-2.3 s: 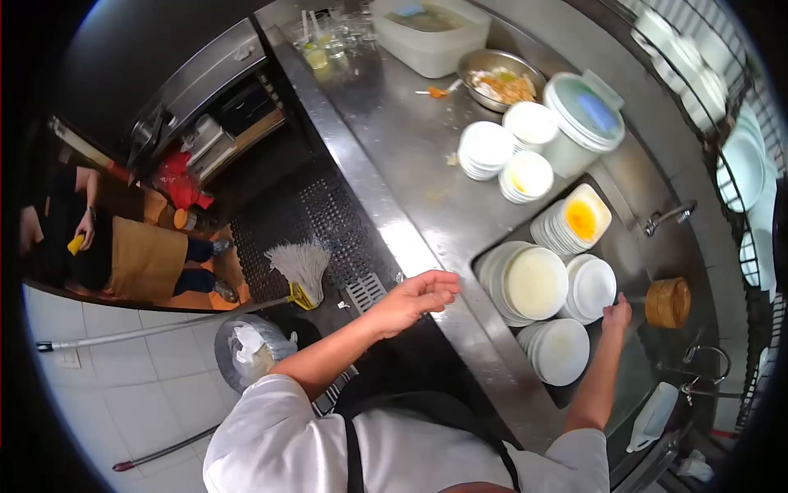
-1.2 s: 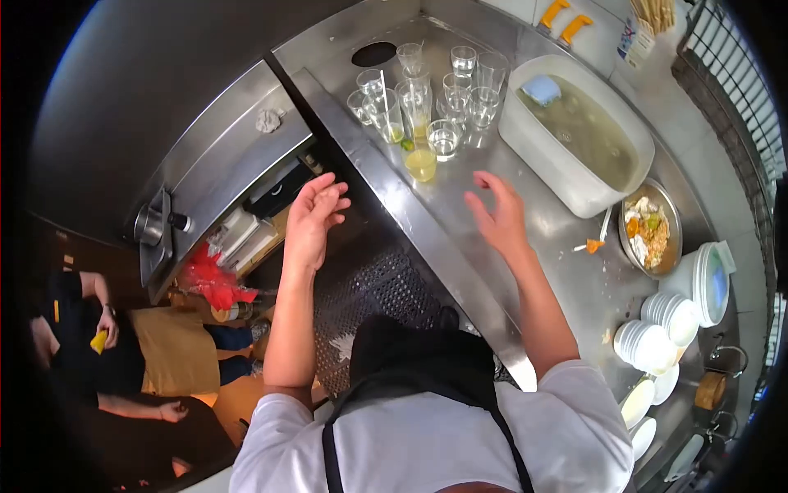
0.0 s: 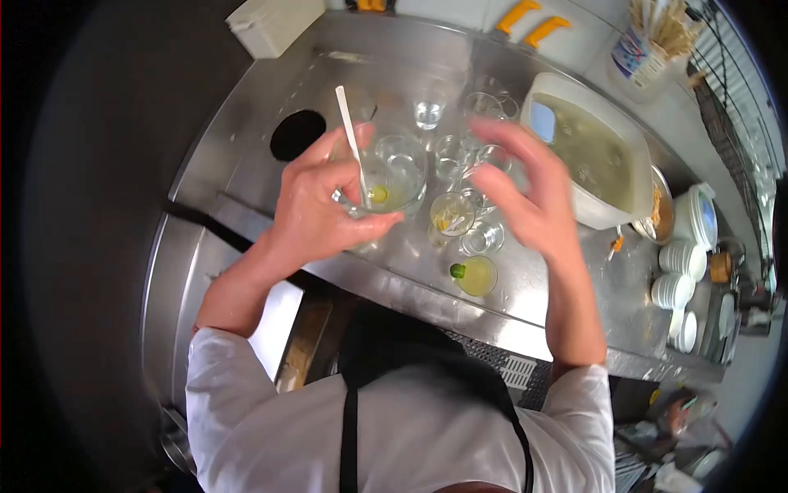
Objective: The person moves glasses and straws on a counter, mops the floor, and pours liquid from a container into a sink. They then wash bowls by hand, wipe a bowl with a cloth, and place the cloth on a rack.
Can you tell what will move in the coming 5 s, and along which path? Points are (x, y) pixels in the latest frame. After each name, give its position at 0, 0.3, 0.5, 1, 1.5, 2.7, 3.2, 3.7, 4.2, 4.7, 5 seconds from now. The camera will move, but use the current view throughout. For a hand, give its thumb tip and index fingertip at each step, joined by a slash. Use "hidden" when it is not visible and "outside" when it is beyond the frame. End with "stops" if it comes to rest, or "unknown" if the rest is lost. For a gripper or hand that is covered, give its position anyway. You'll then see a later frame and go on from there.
tall glass with lime slice: (382, 182) (424, 72) (415, 49) (427, 65) stops
short glass with cloudy residue: (363, 129) (363, 129) (363, 129) (363, 129) (363, 129) (363, 129) (363, 129) (363, 129) (368, 128) (383, 76) (394, 60)
short glass of water: (428, 108) (428, 108) (428, 108) (428, 108) (428, 108) (428, 108) (428, 108) (428, 108) (428, 108) (421, 94) (424, 90)
white straw: (351, 138) (440, 22) (463, 45) (492, 78) (506, 65) hidden hidden (625, 150) (549, 131) (436, 96) (454, 84)
metal spoon: hidden hidden hidden (472, 93) (465, 71) (585, 105) hidden hidden hidden hidden hidden
left hand: (388, 212)/(344, 201) (417, 80)/(380, 59) (418, 46)/(391, 35) (429, 64)/(412, 57) (378, 54)/(387, 43) (363, 126)/(366, 130) (381, 54)/(383, 53) (545, 41)/(549, 51) (373, 118)/(367, 97) (392, 85)/(390, 57) (399, 67)/(383, 36)
right hand: (474, 169)/(481, 127) outside outside (480, 94)/(488, 77) (468, 82)/(474, 69) (593, 117)/(605, 122) (599, 144)/(613, 150) (613, 147)/(621, 154) (521, 133)/(524, 124) (415, 100)/(416, 102) (425, 79)/(426, 78)

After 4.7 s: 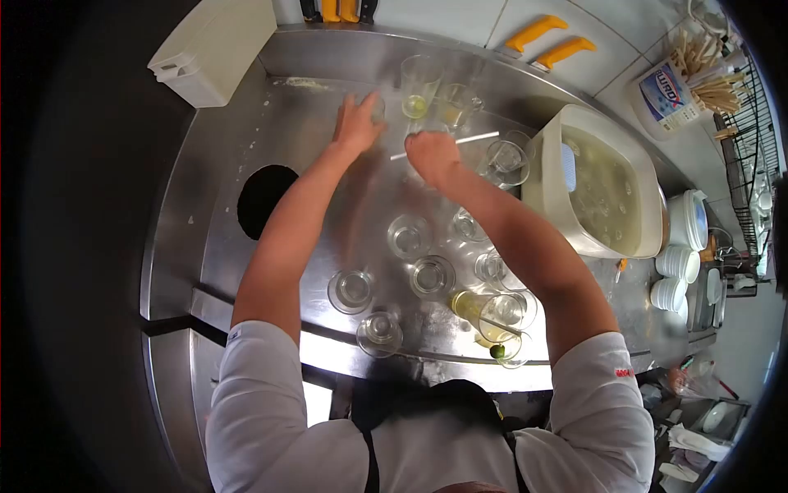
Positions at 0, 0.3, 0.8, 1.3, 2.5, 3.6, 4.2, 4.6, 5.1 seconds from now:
short glass with cloudy residue: (367, 113) (380, 91) (378, 93) (378, 93) (378, 93) (378, 93) hidden hidden hidden
short glass of water: (421, 138) (422, 130) (429, 120) stops
tall clear glass: (502, 165) (502, 165) (482, 149) (479, 117) stops
short clear glass: (409, 237) (409, 237) (409, 237) (409, 236) (380, 123) stops
short clear glass: (351, 291) (351, 291) (351, 291) (351, 291) (347, 289) (341, 85) stops
short clear glass: (379, 333) (379, 333) (379, 333) (379, 333) (379, 333) (379, 333) (361, 267) (336, 130) (339, 130)
short clear glass: (468, 223) (468, 223) (468, 223) (468, 223) (465, 212) (455, 147) stops
short clear glass: (431, 276) (431, 276) (431, 276) (431, 276) (431, 276) (418, 228) (408, 157) stops
short clear glass: (516, 223) (516, 223) (516, 223) (516, 223) (516, 223) (516, 223) (516, 223) (516, 223) (498, 185)
tall clear glass: (491, 265) (491, 265) (491, 265) (491, 265) (491, 265) (491, 265) (491, 265) (491, 265) (507, 264)
white straw: (446, 145) (463, 125) (519, 127) (535, 113) (512, 195) (433, 215) (493, 142) (559, 188) (547, 176)
left hand: (382, 127)/(375, 90) (388, 101)/(363, 60) (392, 238)/(416, 206) (390, 258)/(396, 240) (338, 285)/(333, 270) (353, 215)/(361, 170) (365, 288)/(360, 280) (357, 148)/(325, 120) (483, 280)/(497, 231)
right hand: (420, 151)/(419, 152) (427, 120)/(428, 117) (492, 135)/(496, 129) (506, 99)/(511, 95) (484, 197)/(483, 191) (436, 225)/(437, 219) (477, 153)/(487, 155) (555, 199)/(554, 182) (513, 179)/(511, 178)

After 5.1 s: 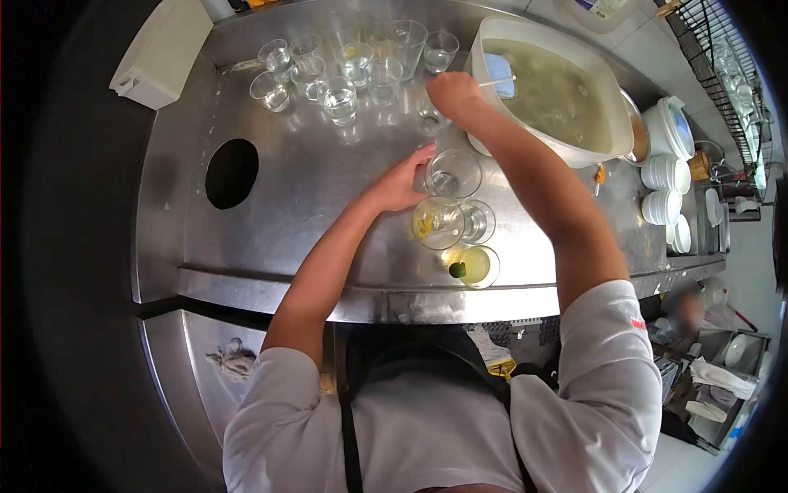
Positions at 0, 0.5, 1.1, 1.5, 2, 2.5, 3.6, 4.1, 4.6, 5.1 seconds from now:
short clear glass: (433, 106) (429, 82) stops
tall clear glass: (451, 176) (417, 121) (397, 105) stops
short glass of water: (474, 222) (474, 222) (457, 194) (435, 132) stops
tall glass with yellow fruit: (437, 223) (437, 223) (431, 222) (338, 176) (354, 139) stops
short glass of yellow juice: (474, 265) (474, 265) (474, 265) (474, 265) (474, 265) (471, 261) (437, 242) (424, 237) stops
white straw: (478, 85) (487, 83) (474, 179) (444, 135) (451, 211) (456, 279) (649, 173) (609, 197) (638, 122) (643, 144)
white straw: (436, 229) (436, 229) (435, 233) (347, 176) (596, 111) hidden (660, 129) (638, 141) (615, 152) (632, 147)
orange food scrap: (601, 176) (601, 176) (601, 176) (601, 176) (601, 176) (601, 176) (601, 176) (597, 183) (624, 133) (617, 139)
left hand: (430, 198)/(434, 146) (425, 140)/(408, 121) (444, 239)/(430, 205) (370, 191)/(349, 174) (383, 158)/(359, 139) (470, 296)/(478, 232) (449, 255)/(424, 224) (437, 249)/(405, 221) (432, 250)/(401, 221) (429, 247)/(401, 221)
right hand: (441, 94)/(441, 95) (445, 77)/(446, 77) (478, 187)/(476, 186) (419, 139)/(434, 130) (569, 106)/(563, 107) (461, 289)/(470, 267) (655, 129)/(656, 135) (601, 177)/(606, 173) (638, 128)/(642, 121) (597, 175)/(600, 174)

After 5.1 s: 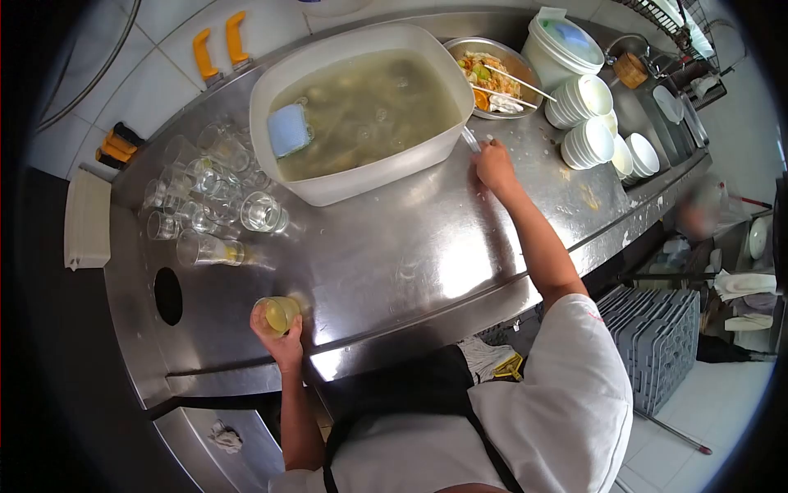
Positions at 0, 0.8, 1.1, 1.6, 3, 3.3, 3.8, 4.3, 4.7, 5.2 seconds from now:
tall glass with yellow fruit: (211, 249) (211, 249) (211, 249) (224, 265) (481, 154) (244, 278) (206, 255) hidden hidden hidden
short glass of yellow juice: (278, 316) (263, 317) (206, 297) (190, 282) (214, 309) (179, 255) (183, 246) (183, 246) (183, 246) hidden
left hand: (295, 318)/(260, 305) (285, 318)/(247, 307) (225, 295)/(196, 294) (206, 283)/(181, 272) (233, 311)/(206, 305) (196, 255)/(168, 253) (201, 344)/(188, 328) (268, 320)/(265, 303) (541, 374)/(529, 380) (613, 319)/(620, 306)
right hand: (474, 154)/(481, 150) (455, 197)/(459, 186) (282, 312)/(285, 277) (217, 286)/(223, 256) (474, 183)/(474, 141) (245, 298)/(242, 264) (207, 278)/(216, 244) (470, 436)/(491, 436) (529, 454)/(523, 454) (603, 449)/(591, 455)

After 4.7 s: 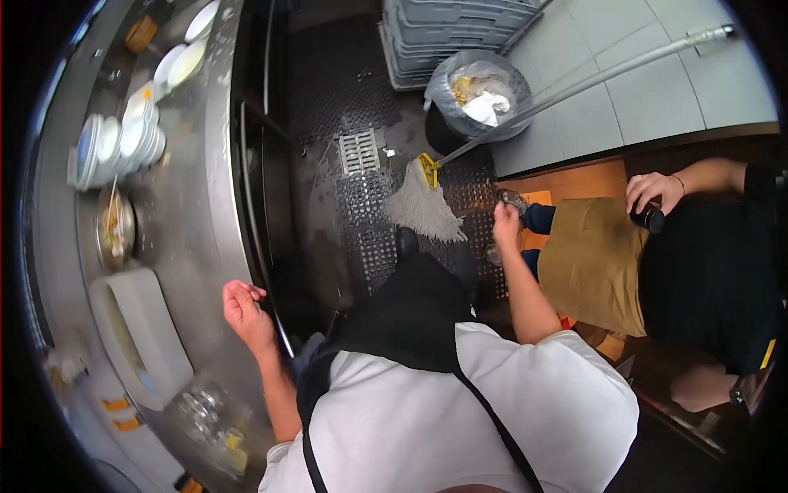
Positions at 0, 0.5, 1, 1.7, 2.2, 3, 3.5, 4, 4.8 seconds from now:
string mop with gray handle: (428, 170) (428, 170) (409, 112) (449, 23) outside outside outside outside outside
left hand: (236, 282)/(249, 289) (242, 135)/(228, 127) outside outside outside outside outside outside outside
right hand: (498, 203)/(504, 205) (544, 91)/(551, 107) (557, 93)/(549, 101) (451, 51)/(436, 46) outside outside outside outside outside

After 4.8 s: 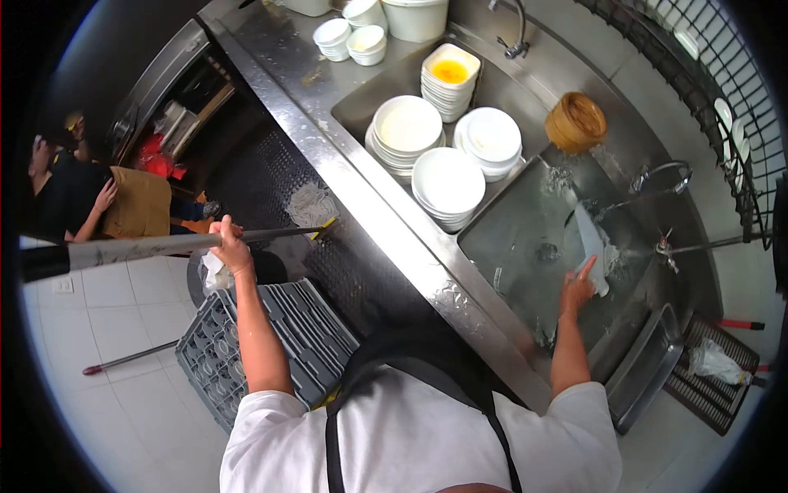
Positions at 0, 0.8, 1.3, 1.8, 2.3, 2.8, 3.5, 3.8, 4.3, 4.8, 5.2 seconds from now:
string mop with gray handle: (323, 228) (268, 236) (222, 229) (222, 218) (269, 214) (327, 228) (282, 246) (273, 250) (273, 247) (312, 233) (316, 228)
translucent plastic jug scoop: (591, 246) (427, 136) (330, 103) (383, 57) (587, 272) (563, 249) (519, 128) (500, 74) (577, 140) (589, 234) (552, 241)
left hand: (225, 217)/(230, 229) (197, 183)/(198, 194) (175, 170)/(175, 181) (191, 158)/(189, 169) (275, 131)/(267, 145) (293, 135)/(290, 151) (245, 162)/(244, 174) (228, 172)/(226, 185) (209, 176)/(208, 189) (217, 172)/(214, 187) (216, 168)/(214, 184)
right hand: (573, 272)/(598, 256) (452, 149)/(469, 131) (322, 85)/(354, 80) (400, 66)/(422, 56) (597, 284)/(619, 284) (580, 267)/(594, 268) (538, 107)/(556, 117) (496, 59)/(535, 48) (584, 147)/(605, 155) (548, 258)/(562, 252) (568, 255)/(566, 266)

